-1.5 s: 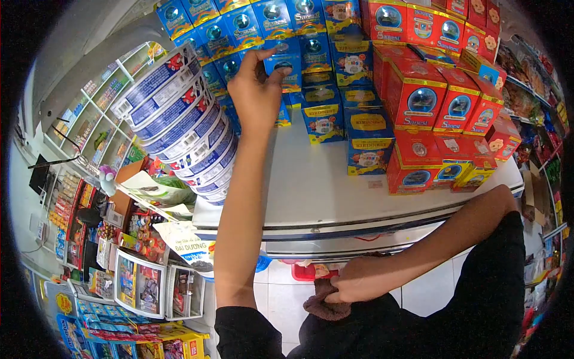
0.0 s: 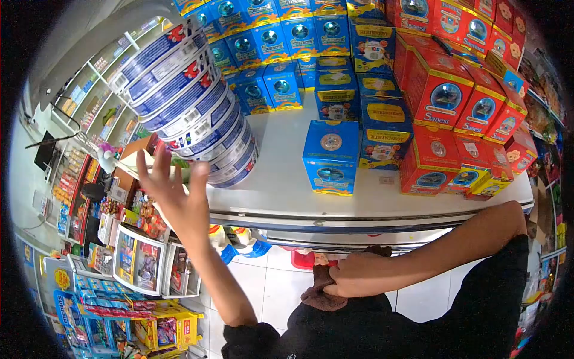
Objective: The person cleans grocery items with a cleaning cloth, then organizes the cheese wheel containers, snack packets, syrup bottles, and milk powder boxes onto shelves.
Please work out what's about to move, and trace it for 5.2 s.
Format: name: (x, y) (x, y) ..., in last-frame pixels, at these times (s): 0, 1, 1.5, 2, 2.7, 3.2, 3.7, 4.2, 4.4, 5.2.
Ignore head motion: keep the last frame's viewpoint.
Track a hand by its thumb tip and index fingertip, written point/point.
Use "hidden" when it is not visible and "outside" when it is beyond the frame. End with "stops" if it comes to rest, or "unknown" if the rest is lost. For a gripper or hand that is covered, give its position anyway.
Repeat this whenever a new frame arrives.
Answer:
brown cleaning cloth: (323, 292) (313, 288) (317, 287) (319, 288) hidden hidden hidden (308, 316) (338, 320) hidden
stack of round cheese containers: (191, 106) (266, 115) (263, 116) (275, 106) hidden hidden hidden (259, 106) (272, 89) hidden
left hand: (217, 167)/(148, 149) (272, 175)/(210, 148) (271, 173)/(213, 145) (272, 172)/(214, 145) (271, 145)/(229, 129) (270, 180)/(215, 150) (277, 164)/(221, 138) (276, 171)/(216, 139) (278, 173)/(215, 140) (496, 282)/(493, 278)
right hand: (343, 286)/(340, 280) (335, 287)/(314, 287) (340, 286)/(319, 284) (341, 287)/(328, 283) (278, 319)/(255, 315) (261, 331)/(240, 330) (334, 295)/(302, 292) (333, 331)/(337, 306) (356, 335)/(364, 313) unknown

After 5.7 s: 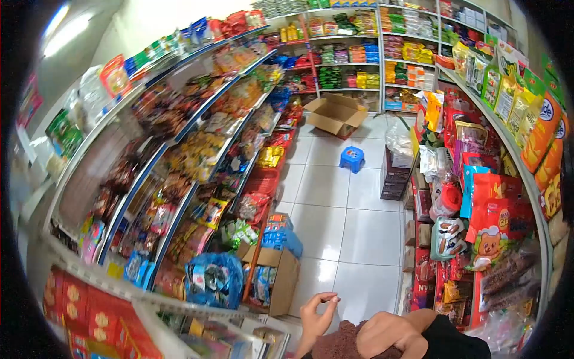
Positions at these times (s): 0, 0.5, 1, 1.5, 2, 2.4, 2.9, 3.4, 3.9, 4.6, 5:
brown cleaning cloth: (341, 343) (300, 143) (318, 111) (297, 84) (301, 76) (292, 83) (308, 79) (292, 79) (269, 82) (275, 78) (268, 83)
clear pack of jelly cups: hidden hidden hidden hidden (243, 90) (243, 90) (243, 90) (243, 90) (243, 90) (244, 94) (258, 88)
left hand: (333, 298)/(332, 295) (294, 169)/(294, 168) (305, 163)/(302, 165) (307, 157)/(304, 164) (291, 123)/(289, 127) (283, 137)/(282, 140) (316, 149)/(315, 154) (308, 136)/(308, 140) (262, 116)/(263, 119) (236, 89)/(232, 91) (263, 84)/(261, 89)
right hand: outside (304, 150)/(299, 142) (322, 103)/(317, 108) (294, 82)/(292, 85) (304, 74)/(303, 76) (294, 81)/(294, 83) (307, 75)/(305, 80) (292, 76)/(289, 81) (271, 80)/(268, 84) (272, 76)/(270, 79) (267, 80)/(266, 85)

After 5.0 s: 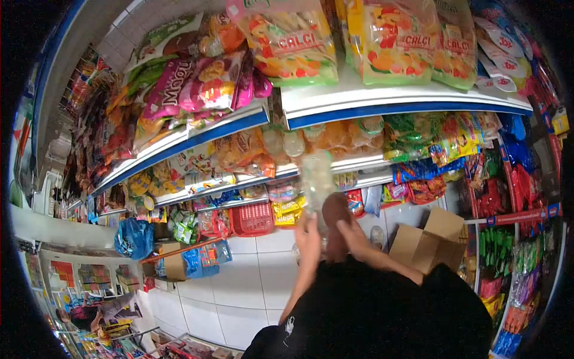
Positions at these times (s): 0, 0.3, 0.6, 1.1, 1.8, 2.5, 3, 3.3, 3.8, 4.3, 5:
brown cleaning cloth: (336, 224) (340, 194) (336, 252) (349, 259) (343, 274) (341, 258) (344, 233) (332, 271) (363, 237) (366, 229) (375, 160)
clear pack of jelly cups: (317, 187) (332, 229) (331, 193) (335, 181) (337, 211) (314, 210) (328, 205) (301, 207) (325, 222) (353, 231) (346, 227)
left hand: (315, 214)/(305, 207) (327, 242)/(319, 228) (320, 234)/(319, 217) (332, 243)/(312, 209) (311, 264)/(319, 230) (317, 263)/(299, 237) (323, 261)/(311, 234) (299, 257)/(285, 232) (306, 253)/(302, 224) (324, 243)/(336, 223) (321, 246)/(330, 229)
right hand: (347, 215)/(345, 206) (336, 194)/(340, 177) (336, 260)/(330, 245) (340, 277)/(340, 271) (341, 276)/(348, 249) (349, 255)/(343, 241) (348, 237)/(346, 216) (340, 272)/(337, 248) (380, 238)/(352, 207) (395, 181)/(375, 176) (376, 178)/(363, 162)

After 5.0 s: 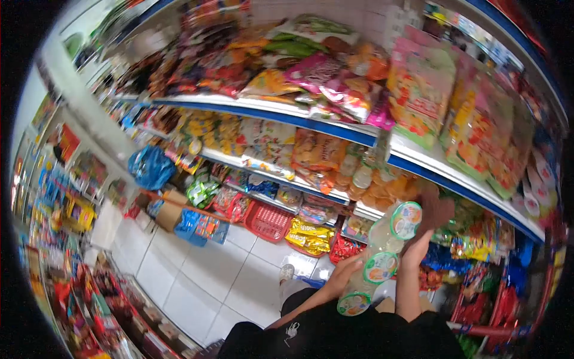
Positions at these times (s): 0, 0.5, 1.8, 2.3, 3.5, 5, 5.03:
brown cleaning cloth: (432, 214) (361, 255) (374, 283) (364, 288) (357, 261) (281, 276) (280, 285)
clear pack of jelly cups: (380, 258) (346, 225) (367, 176) (358, 161) stops
clear pack of jelly cups: (389, 175) (389, 175) (389, 175) (389, 175) (346, 222) (244, 269) (239, 270)
left hand: (359, 262)/(368, 254) (330, 235)/(339, 233) (386, 147)/(381, 134) (405, 158)/(399, 144) (344, 271)/(333, 236) (267, 302)/(232, 282) (262, 303)/(228, 282)
right hand: (429, 226)/(421, 213) (361, 273)/(366, 253) (377, 282)/(376, 278) (370, 290)/(366, 286) (358, 274)/(364, 254) (276, 279)/(277, 257) (275, 290)/(279, 264)

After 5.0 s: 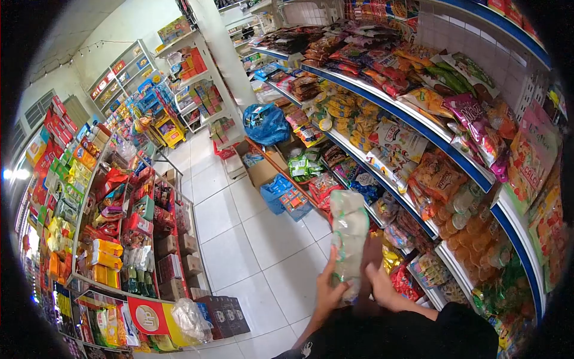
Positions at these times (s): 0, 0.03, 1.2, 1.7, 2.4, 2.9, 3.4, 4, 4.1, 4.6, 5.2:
brown cleaning cloth: (371, 265) (364, 273) (382, 247) (371, 261) (376, 275) (425, 308) (428, 316) (426, 328) (426, 329) (432, 327) (476, 275)
clear pack of jelly cups: (348, 242) (344, 241) (355, 237) (318, 238) (321, 234) (451, 237) (466, 202) (467, 209) stops
clear pack of jelly cups: (498, 259) (498, 259) (498, 259) (498, 259) (498, 259) (498, 259) (498, 259) (498, 259) (501, 258) (487, 256) (446, 291)
left hand: (350, 281)/(332, 248) (347, 279)/(328, 246) (351, 281)/(350, 251) (338, 277)/(322, 250) (345, 273)/(331, 251) (442, 254)/(451, 231) (489, 227)/(491, 216) (503, 248)/(502, 236) (507, 264)/(501, 253) (490, 262)/(489, 252) (420, 320)/(436, 289)
right hand: (369, 265)/(374, 248) (361, 274)/(372, 255) (380, 231)/(373, 235) (367, 258)/(362, 251) (365, 283)/(368, 264) (427, 302)/(429, 298) (432, 310)/(434, 308) (432, 322)/(438, 321) (434, 324)/(440, 322) (447, 329)/(442, 323) (475, 274)/(473, 271)

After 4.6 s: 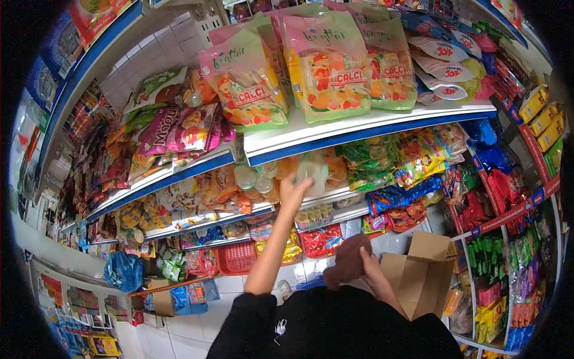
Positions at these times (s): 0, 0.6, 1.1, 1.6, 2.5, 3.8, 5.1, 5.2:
brown cleaning cloth: (348, 260) (322, 197) (257, 299) (245, 296) (243, 242) (332, 253) (343, 266) (351, 261)
clear pack of jelly cups: (311, 175) (307, 246) (234, 283) (229, 280) (260, 273) (310, 240) (298, 173) (297, 168)
left hand: (312, 183)/(306, 174) (312, 291)/(293, 261) (258, 305)/(239, 300) (251, 304)/(233, 296) (269, 292)/(254, 281) (299, 282)/(295, 255) (309, 189)/(296, 173) (309, 177)/(298, 167)
right hand: (361, 246)/(354, 246) (318, 199)/(318, 195) (260, 303)/(249, 287) (245, 296)/(235, 281) (238, 243)/(237, 224) (323, 223)/(309, 223) (342, 261)/(340, 244) (351, 258)/(351, 241)

